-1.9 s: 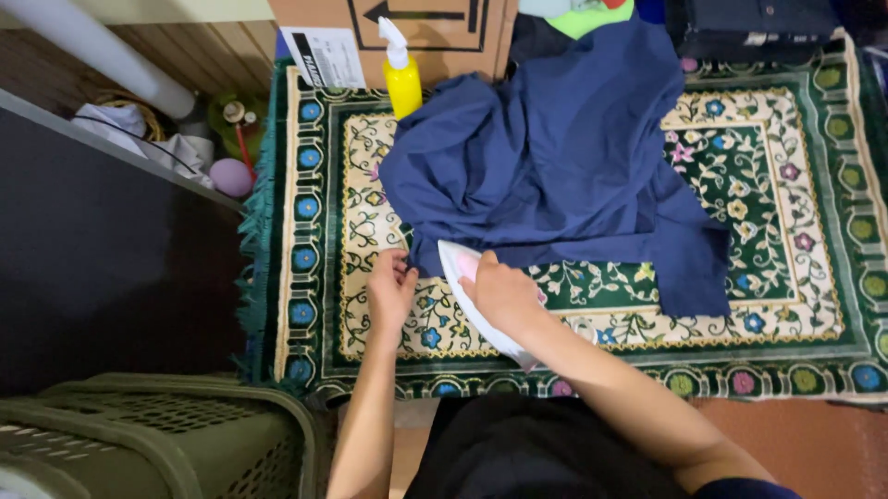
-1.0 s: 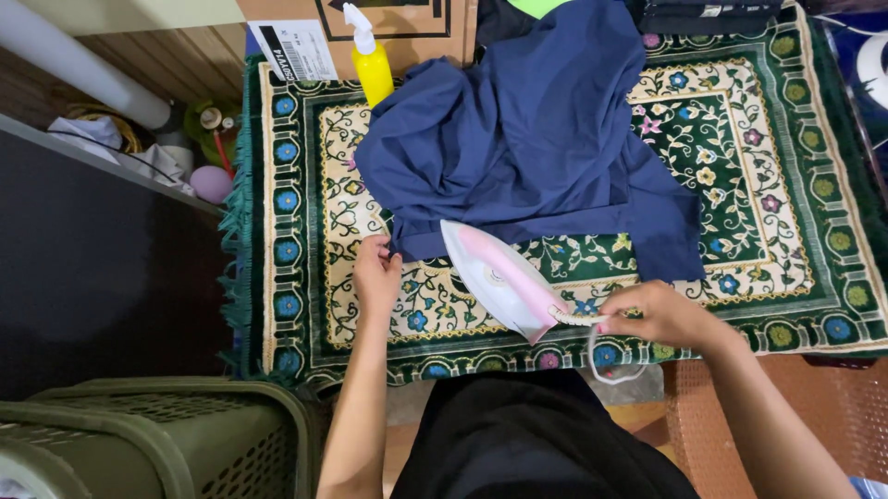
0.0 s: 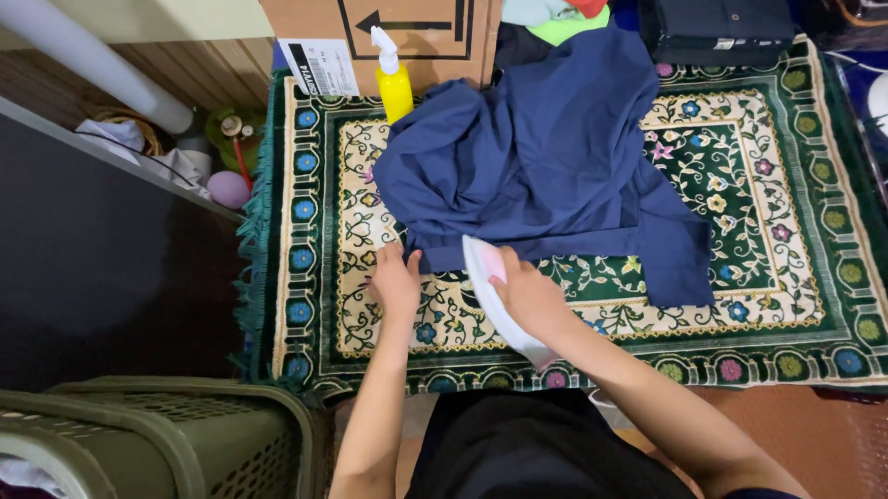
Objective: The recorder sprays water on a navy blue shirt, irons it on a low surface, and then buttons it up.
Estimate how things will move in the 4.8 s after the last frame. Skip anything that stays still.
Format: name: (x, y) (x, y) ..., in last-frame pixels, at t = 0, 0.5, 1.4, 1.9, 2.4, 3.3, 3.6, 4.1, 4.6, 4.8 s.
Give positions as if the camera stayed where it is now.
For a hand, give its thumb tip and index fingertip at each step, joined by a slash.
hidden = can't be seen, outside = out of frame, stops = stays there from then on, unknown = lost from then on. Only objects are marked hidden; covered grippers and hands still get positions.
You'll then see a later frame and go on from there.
white and pink iron: (502, 302) (538, 332) (625, 295) (588, 295) (583, 298) (516, 297) (615, 296) (623, 296) (610, 299) (591, 300)
left hand: (420, 254)/(402, 255) (416, 251)/(401, 255) (462, 256)/(467, 251) (453, 254)/(456, 248) (453, 260)/(460, 247) (410, 257)/(382, 240) (415, 255)/(395, 245) (405, 253)/(388, 245) (396, 249)/(390, 247) (393, 248)/(389, 247)
right hand: (495, 278)/(504, 251) (539, 309)/(545, 281) (628, 264)/(646, 249) (590, 276)/(601, 253) (582, 271)/(594, 249) (522, 274)/(531, 249) (612, 267)/(630, 254) (630, 258)/(649, 252) (613, 266)/(632, 256) (592, 268)/(609, 255)

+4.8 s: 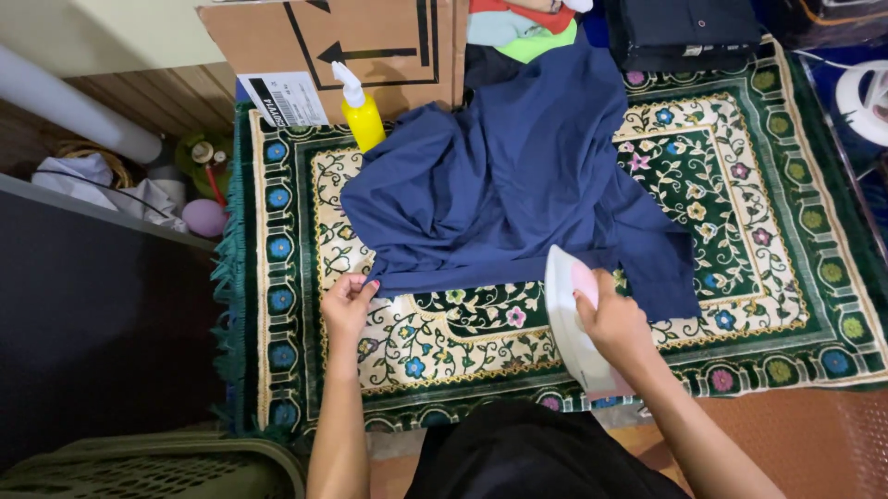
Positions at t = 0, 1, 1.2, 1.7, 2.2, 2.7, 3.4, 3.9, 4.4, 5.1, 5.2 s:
white and pink iron: (580, 324) (487, 329) (480, 326) (458, 324) (427, 320) (433, 323) (546, 322) (629, 327) (760, 184) (787, 156) (787, 161)
navy blue button-up shirt: (511, 184) (510, 183) (507, 182) (505, 181) (506, 181) (513, 182) (507, 189) (506, 189) (519, 186) (536, 184) (537, 185)
left hand: (374, 283)/(370, 282) (372, 286)/(366, 283) (373, 288)/(363, 281) (374, 288)/(359, 279) (373, 289)/(359, 278) (368, 289)/(357, 278) (367, 290)/(356, 279) (366, 287)/(356, 276) (506, 306)/(506, 287) (509, 261)/(507, 272) (519, 254)/(516, 270)
right hand: (577, 295)/(594, 279) (477, 311)/(487, 284) (474, 310)/(482, 284) (450, 312)/(451, 284) (416, 309)/(420, 282) (414, 308)/(420, 280) (545, 297)/(560, 279) (638, 291)/(655, 284) (785, 196)/(815, 174) (776, 201)/(825, 187) (769, 215)/(810, 204)

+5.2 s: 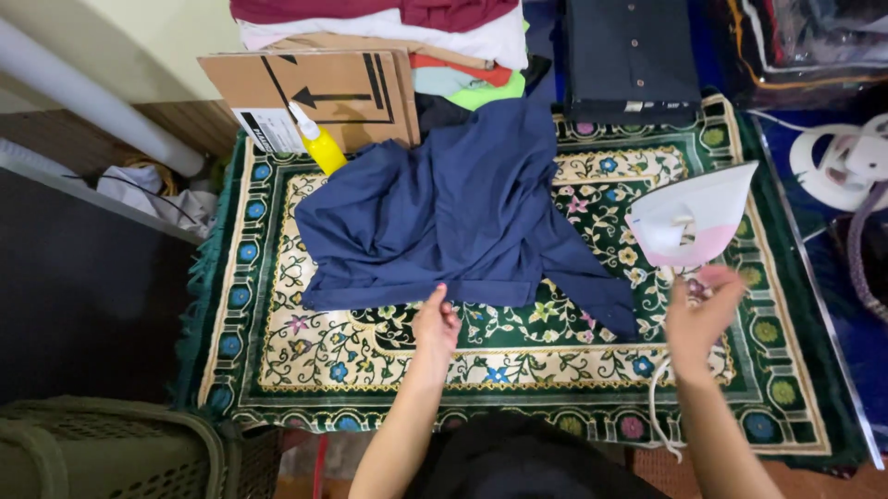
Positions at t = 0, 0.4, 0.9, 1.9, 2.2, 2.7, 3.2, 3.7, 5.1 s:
navy blue button-up shirt: (447, 222) (442, 228) (422, 221) (136, 398) (368, 274) (414, 281) (380, 279) (384, 289) (420, 307)
left hand: (440, 284)/(436, 300) (450, 297)/(438, 304) (353, 274)/(337, 257) outside (303, 84)/(290, 61) (317, 270)/(309, 257) (257, 317)/(252, 317) (277, 318)/(273, 305) (368, 337)/(366, 310)
right hand: (667, 274)/(700, 266) (563, 265)/(564, 254) (505, 212)/(493, 194) (362, 413)/(350, 400) (580, 280)/(571, 258) (507, 338)/(505, 310) (406, 388)/(411, 381) (341, 206)/(344, 199) (476, 330)/(483, 309)

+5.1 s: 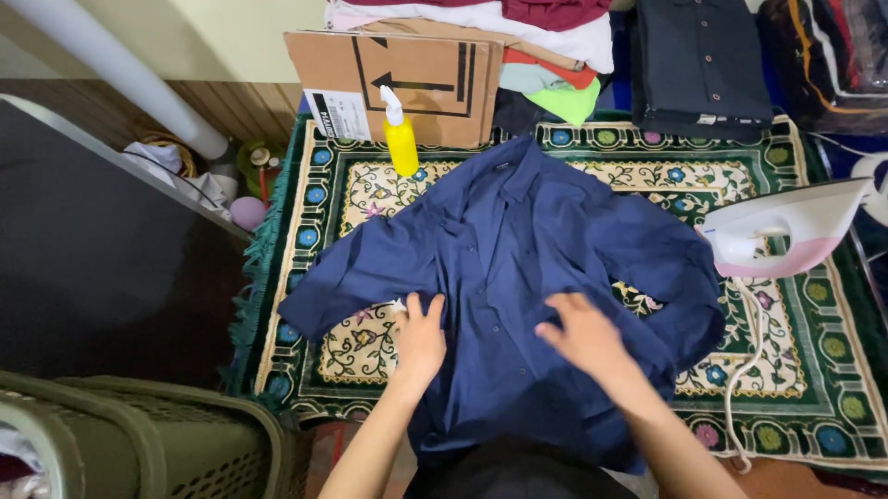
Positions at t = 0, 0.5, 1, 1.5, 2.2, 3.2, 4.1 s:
navy blue button-up shirt: (511, 305) (506, 296) (508, 281) (503, 276) (506, 282) (506, 285) (503, 274)
left hand: (440, 333)/(437, 306) (428, 283)/(427, 280) (473, 231)/(473, 218) (482, 217)/(479, 211) (493, 214)/(495, 215) (497, 222)/(494, 223) (423, 218)/(411, 205)
right hand: (556, 330)/(560, 310) (539, 304)/(537, 304) (512, 206)/(503, 195) (503, 205)/(507, 202) (508, 213)/(508, 205) (499, 232)/(498, 224) (572, 190)/(581, 173)

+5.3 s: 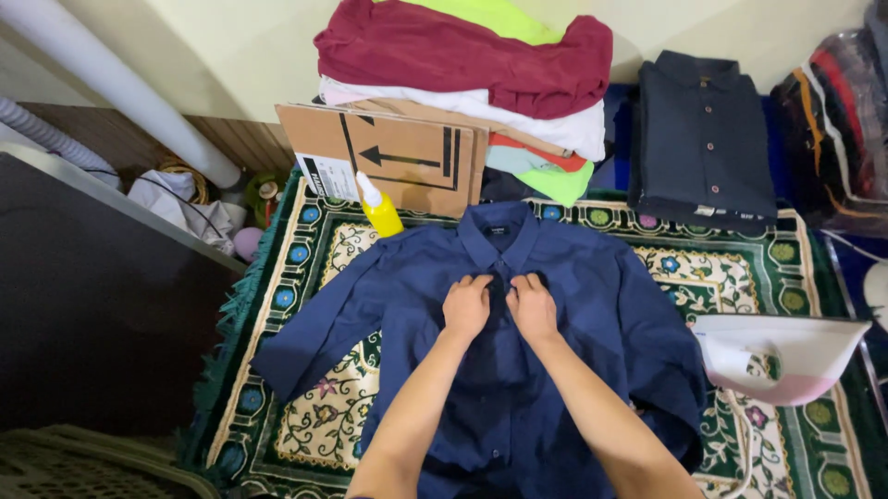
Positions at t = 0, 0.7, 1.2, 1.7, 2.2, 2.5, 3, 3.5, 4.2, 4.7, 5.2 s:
navy blue button-up shirt: (499, 347) (500, 344) (495, 349) (502, 348) (498, 356) (498, 363) (490, 360) (485, 359) (481, 350) (479, 334) (485, 342)
left hand: (485, 291)/(490, 281) (490, 291)/(492, 295) (491, 292)/(493, 290) (491, 289)/(487, 287) (473, 320)/(477, 313) (469, 344)/(470, 333) (461, 319)/(461, 316) (469, 325)/(470, 318) (467, 325)/(470, 320) (468, 323)/(465, 325) (469, 325)/(469, 317)
right hand: (510, 293)/(514, 285) (505, 293)/(506, 288) (508, 293)/(501, 289) (507, 299)/(501, 293) (511, 317)/(513, 307) (517, 339)/(520, 330) (492, 330)/(496, 324) (477, 329)/(481, 322) (479, 326)/(475, 324) stops

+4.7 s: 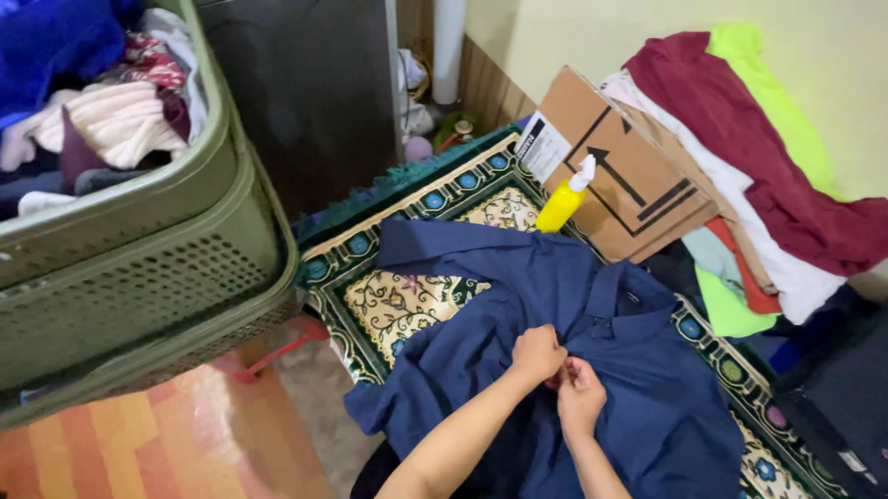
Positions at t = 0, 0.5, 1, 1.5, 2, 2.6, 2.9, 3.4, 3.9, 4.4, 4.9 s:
navy blue button-up shirt: (555, 367) (553, 378) (543, 410) (548, 419) (553, 419) (558, 403) (556, 392) (550, 394) (549, 389) (550, 384) (554, 392)
left hand: (555, 351)/(550, 351) (552, 355)/(557, 349) (495, 409)/(506, 396) (487, 453)/(495, 439) (514, 432)/(521, 427) (529, 407)/(529, 407) (533, 404)/(536, 397) (530, 402)/(532, 395) (524, 395)/(526, 386) (530, 387)/(531, 390) (526, 404)/(529, 401)
right hand: (560, 364)/(558, 359) (564, 364)/(560, 363) (560, 380)/(559, 372) (521, 425)/(537, 411) (535, 426)/(552, 416) (545, 414)/(546, 405) (542, 409)/(549, 401) (538, 407)/(542, 399) (541, 398)/(536, 392) (538, 401)/(539, 399) (538, 419)/(540, 415)

